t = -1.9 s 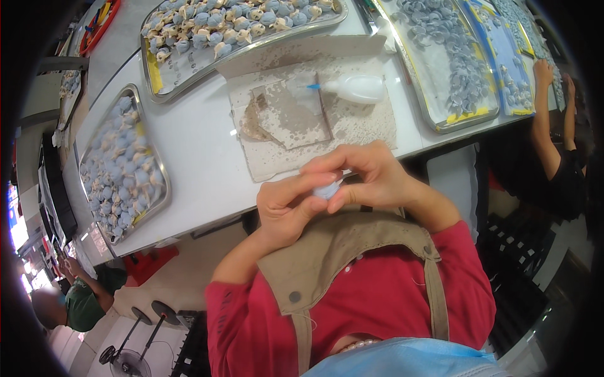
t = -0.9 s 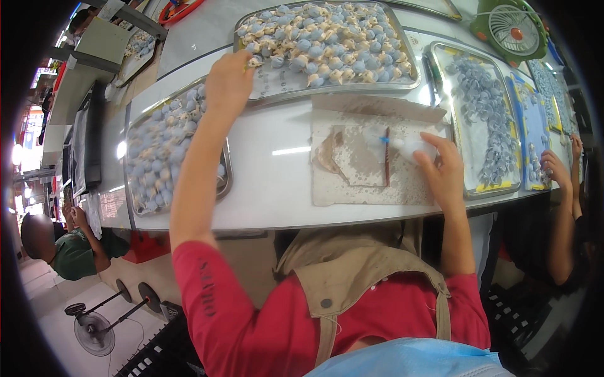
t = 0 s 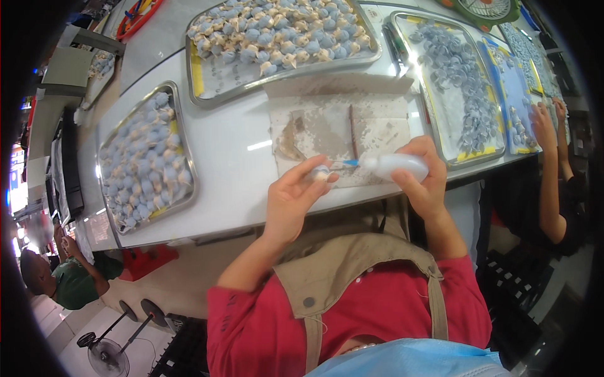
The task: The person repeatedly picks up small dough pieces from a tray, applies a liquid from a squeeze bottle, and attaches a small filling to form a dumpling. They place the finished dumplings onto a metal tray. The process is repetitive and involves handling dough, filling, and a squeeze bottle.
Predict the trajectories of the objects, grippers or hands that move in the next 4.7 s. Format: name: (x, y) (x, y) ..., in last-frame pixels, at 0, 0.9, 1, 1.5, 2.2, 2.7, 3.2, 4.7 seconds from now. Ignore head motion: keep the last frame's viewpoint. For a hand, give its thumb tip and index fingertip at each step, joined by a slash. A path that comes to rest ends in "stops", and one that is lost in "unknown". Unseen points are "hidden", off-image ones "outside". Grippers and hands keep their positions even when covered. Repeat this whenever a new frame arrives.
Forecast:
white squeeze bottle with blue nozzle: (394, 167) (393, 186) (395, 185) (392, 181) (390, 120) stops
small blue and cream dumpling piece: (321, 174) (326, 184) (327, 182) (325, 181) (328, 180) (350, 175) (341, 185) (348, 198)
small light blue shell piece: hidden hidden hidden hidden (451, 95) (374, 182) (344, 188) (348, 196)
left hand: (323, 183)/(319, 158) (334, 194)/(327, 172) (334, 192)/(326, 171) (329, 189)/(322, 169) (328, 191)/(323, 165) (357, 199)/(350, 160) (348, 199)/(343, 168) (346, 210)/(348, 183)
right hand: (391, 173)/(401, 156) (381, 192)/(399, 174) (382, 191)/(401, 173) (381, 186)/(399, 169) (447, 92)/(450, 88) (387, 181)/(378, 178) (358, 194)/(359, 181) (353, 208)/(343, 177)

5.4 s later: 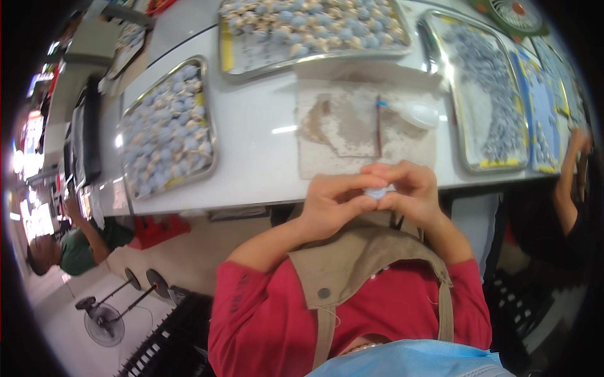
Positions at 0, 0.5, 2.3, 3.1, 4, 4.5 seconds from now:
white squeeze bottle with blue nozzle: (415, 113) (415, 113) (426, 190) (425, 185) (429, 136) (414, 115)
left hand: (369, 200)/(376, 184) (159, 120)/(151, 112) (363, 187)/(360, 160) (363, 183)/(360, 157) (353, 174)/(353, 151) (362, 181)/(364, 154)
right hand: (375, 203)/(374, 180) (420, 120)/(424, 110) (413, 192)/(434, 178) (412, 186)/(431, 173) (424, 135)/(429, 129) (473, 79)/(472, 71)

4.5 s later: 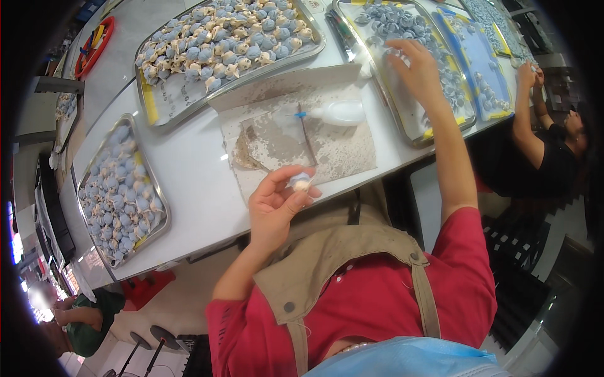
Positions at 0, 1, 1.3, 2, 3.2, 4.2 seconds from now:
white squeeze bottle with blue nozzle: (340, 114) (340, 114) (340, 114) (340, 114) (340, 114) (357, 127)
small blue and cream dumpling piece: (300, 183) (299, 183) (301, 184) (323, 198) hidden hidden
small light blue shell piece: hidden (302, 185) (303, 185) (323, 195) hidden hidden
left hand: (304, 194)/(299, 167) (310, 195)/(296, 164) (312, 195)/(300, 166) (322, 211)/(325, 185) (106, 183)/(97, 176) (283, 183)/(283, 161)
right hand: (395, 55)/(393, 47) (318, 190)/(313, 180) (322, 192)/(318, 184) (328, 212)/(309, 180) (347, 103)/(349, 83) (350, 135)/(361, 118)

